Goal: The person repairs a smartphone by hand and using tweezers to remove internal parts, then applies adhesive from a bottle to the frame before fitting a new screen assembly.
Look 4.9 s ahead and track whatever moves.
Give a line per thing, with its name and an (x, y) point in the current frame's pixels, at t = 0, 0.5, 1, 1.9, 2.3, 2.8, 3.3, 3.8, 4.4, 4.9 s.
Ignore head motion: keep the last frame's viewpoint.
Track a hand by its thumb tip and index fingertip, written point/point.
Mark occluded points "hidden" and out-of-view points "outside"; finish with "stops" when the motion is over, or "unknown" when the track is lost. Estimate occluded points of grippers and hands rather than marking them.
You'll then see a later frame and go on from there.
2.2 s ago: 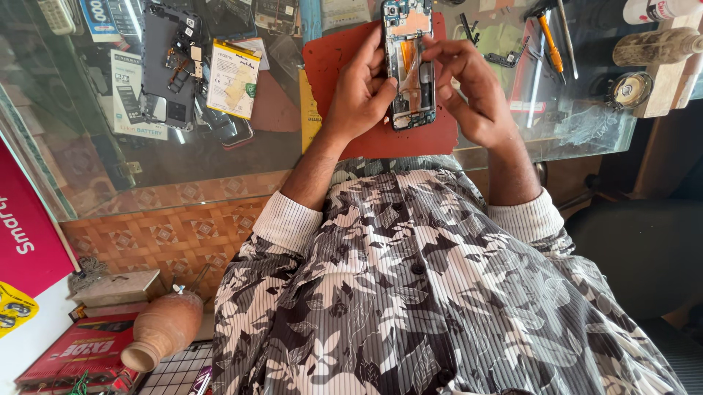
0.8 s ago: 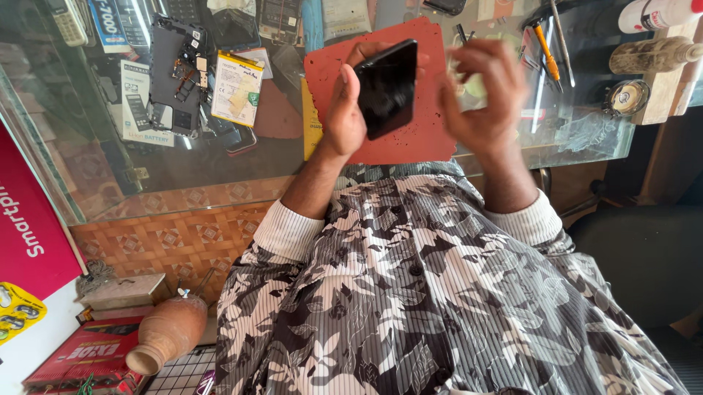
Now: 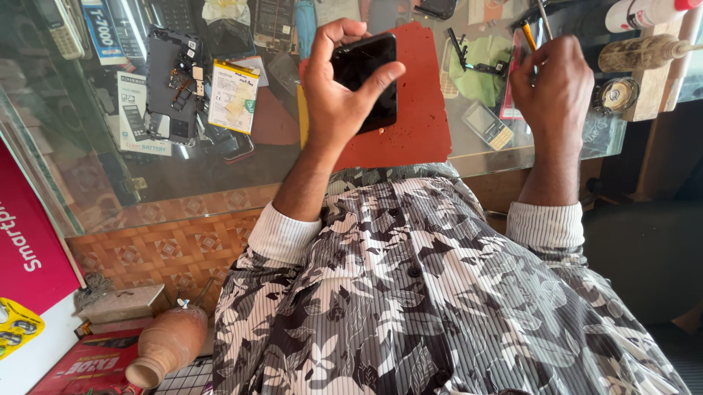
black smartphone with open back: (368, 81) (384, 109) (378, 82) (383, 83) (383, 84) (385, 88) (387, 89) (393, 98) (395, 86) (396, 88)
small scalpel blade: hidden (451, 61) (414, 67) (418, 68) (416, 72) (420, 76) (415, 79) (420, 84) (416, 75) (416, 73)
left hand: (399, 68)/(362, 32) (414, 81)/(384, 61) (408, 76)/(378, 62) (415, 83)/(383, 69) (413, 80)/(381, 68) (419, 89)/(386, 75) (420, 87)/(394, 76) (418, 90)/(400, 80) (421, 80)/(400, 61) (415, 81)/(402, 63)
right hand: (532, 64)/(540, 65) (455, 69)/(464, 60) (427, 71)/(428, 67) (430, 61)/(431, 61) (420, 77)/(429, 83) (431, 70)/(433, 69) (425, 75)/(431, 72) (429, 79)/(431, 78) stops

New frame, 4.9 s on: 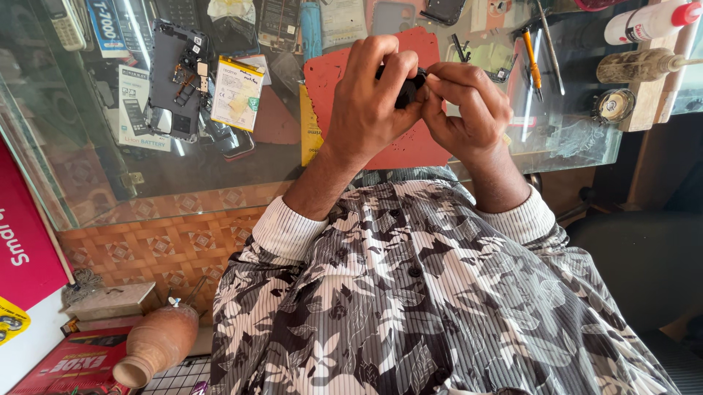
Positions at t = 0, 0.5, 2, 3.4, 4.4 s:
left hand: (423, 82)/(412, 62) (427, 85)/(413, 68) (418, 76)/(389, 60) (422, 80)/(397, 64) (423, 98)/(410, 81)

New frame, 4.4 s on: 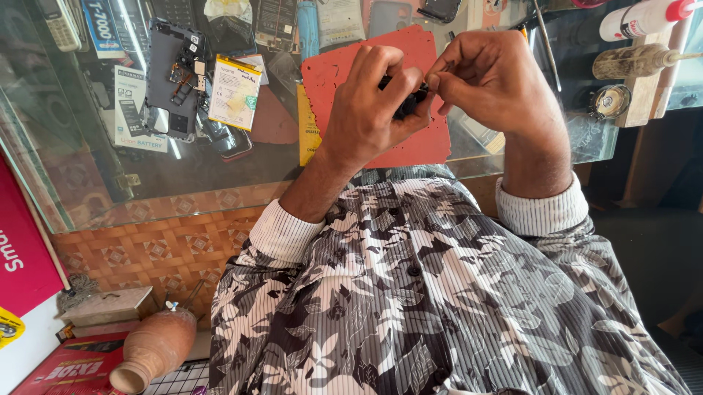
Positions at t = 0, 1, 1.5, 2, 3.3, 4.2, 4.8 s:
black smartphone with open back: (406, 99) (400, 102) (394, 96) (388, 99) (397, 103) (390, 95) (371, 88)
small scalpel blade: (425, 83) (427, 95) (417, 92) (412, 91) hidden hidden hidden
left hand: (426, 97)/(413, 80) (425, 104)/(414, 89) (416, 96)/(405, 79) (411, 100)/(396, 83) (405, 106)/(400, 87) (424, 85)/(401, 80) (397, 66)/(381, 62)
right hand: (438, 79)/(437, 79) (433, 97)/(436, 96) (424, 94)/(426, 92) (421, 93)/(426, 95) (421, 101)/(432, 108) (421, 92)/(434, 101) (405, 88)/(424, 96)

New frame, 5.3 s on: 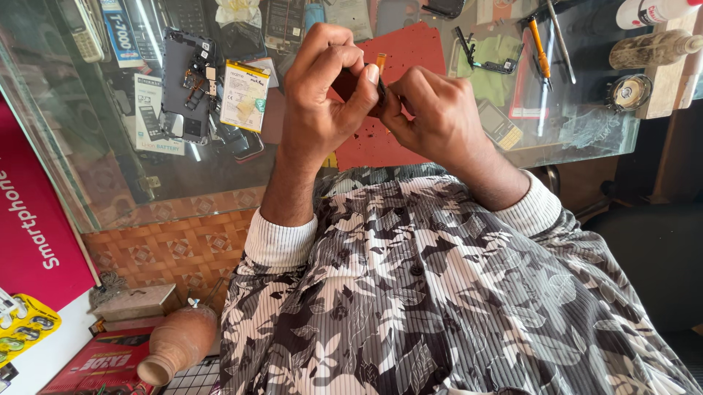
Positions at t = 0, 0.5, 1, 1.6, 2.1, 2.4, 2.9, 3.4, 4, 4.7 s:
black smartphone with open back: (351, 86) (352, 89) (357, 90) (365, 90) (371, 92) (349, 70) (351, 67) (354, 66) stops
grimy squeeze bottle with nozzle: (650, 50) (650, 50) (650, 50) (650, 50) (650, 50) (650, 50) (650, 50) (660, 47) (490, 94) (465, 96)
left hand: (372, 66)/(358, 67) (373, 72)/(356, 72) (381, 71)/(362, 71) (365, 84)/(367, 62) (364, 73)/(364, 54) (355, 51)/(343, 27) (342, 41)/(330, 28) (344, 38)/(332, 23) (353, 35)/(343, 19) (359, 35)/(348, 18)
right hand: (389, 94)/(406, 97) (390, 90)/(407, 98) (397, 92)/(411, 97) (386, 93)/(396, 99) (420, 86)/(428, 90) (440, 86)/(433, 74) (637, 84)/(648, 105) (648, 62)/(688, 56) (466, 113)/(499, 78) (431, 122)/(470, 83)

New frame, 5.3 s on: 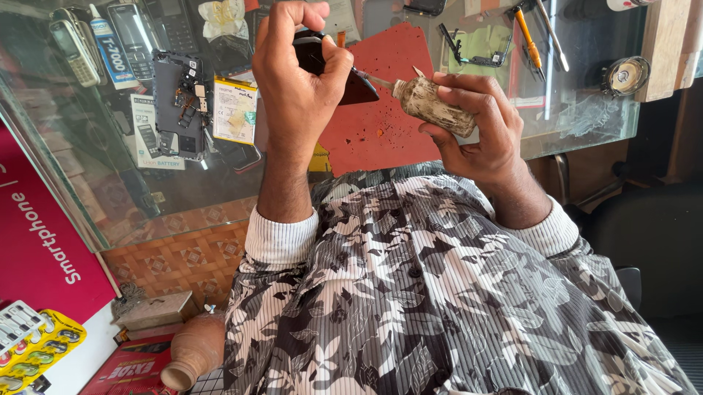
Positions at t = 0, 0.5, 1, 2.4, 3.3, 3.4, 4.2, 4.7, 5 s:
black smartphone with open back: (333, 70) (335, 70) (339, 69) (340, 80) (333, 83) (338, 85) (363, 95) (359, 89) (360, 89)
grimy squeeze bottle with nozzle: (434, 105) (458, 116) (447, 116) (648, 13) (631, 20) stops
long metal pry tool: (552, 34) (552, 34) (552, 34) (552, 34) (559, 15) (529, 50) (429, 99) (434, 75) (438, 69)
left hand: (329, 42)/(316, 26) (330, 43)/(316, 24) (343, 44)/(331, 27) (335, 61)/(319, 58) (349, 72)/(323, 53) (363, 76)/(333, 57) (380, 87)/(357, 74) (383, 89)/(358, 79) (384, 92)/(358, 81)
right hand: (414, 126)/(444, 90) (438, 134)/(467, 101) (427, 135)/(455, 103) (628, 41)/(696, 11) (569, 19)/(563, 33) (541, 43)/(536, 45) (430, 95)/(428, 87) (427, 70)/(429, 70) (422, 64)/(424, 68)

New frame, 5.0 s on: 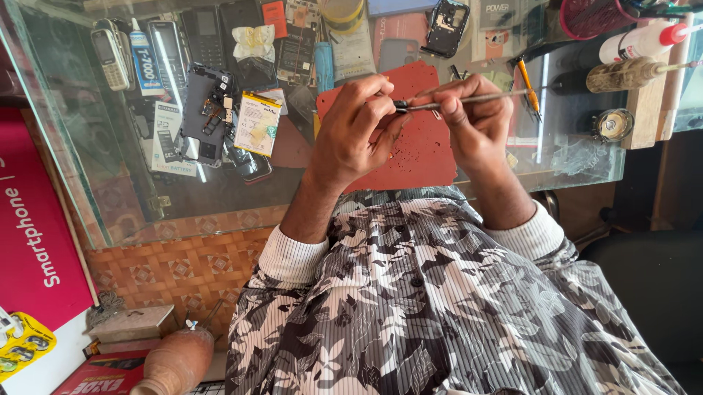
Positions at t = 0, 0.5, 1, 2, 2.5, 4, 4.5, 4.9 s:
black smartphone with open back: (389, 113) (375, 109) (365, 111) (362, 112) (361, 107) (348, 122) (360, 119) (361, 119)
long metal pry tool: (467, 100) (456, 92) (433, 108) (437, 92) (446, 92) (403, 157) (393, 134) (400, 127)
left hand: (408, 119)/(389, 106) (406, 110)/(379, 98) (377, 87)/(356, 94) (377, 88)/(356, 90) (368, 82)/(351, 84) (318, 93)/(310, 96) (352, 78)/(341, 83) (353, 82)/(342, 86)
right hand: (445, 98)/(444, 102) (429, 91)/(432, 98) (409, 103)/(411, 104) (419, 91)/(417, 96) (419, 93)/(415, 98) (410, 155)/(393, 143) (398, 144)/(396, 138) (403, 139)/(403, 140)

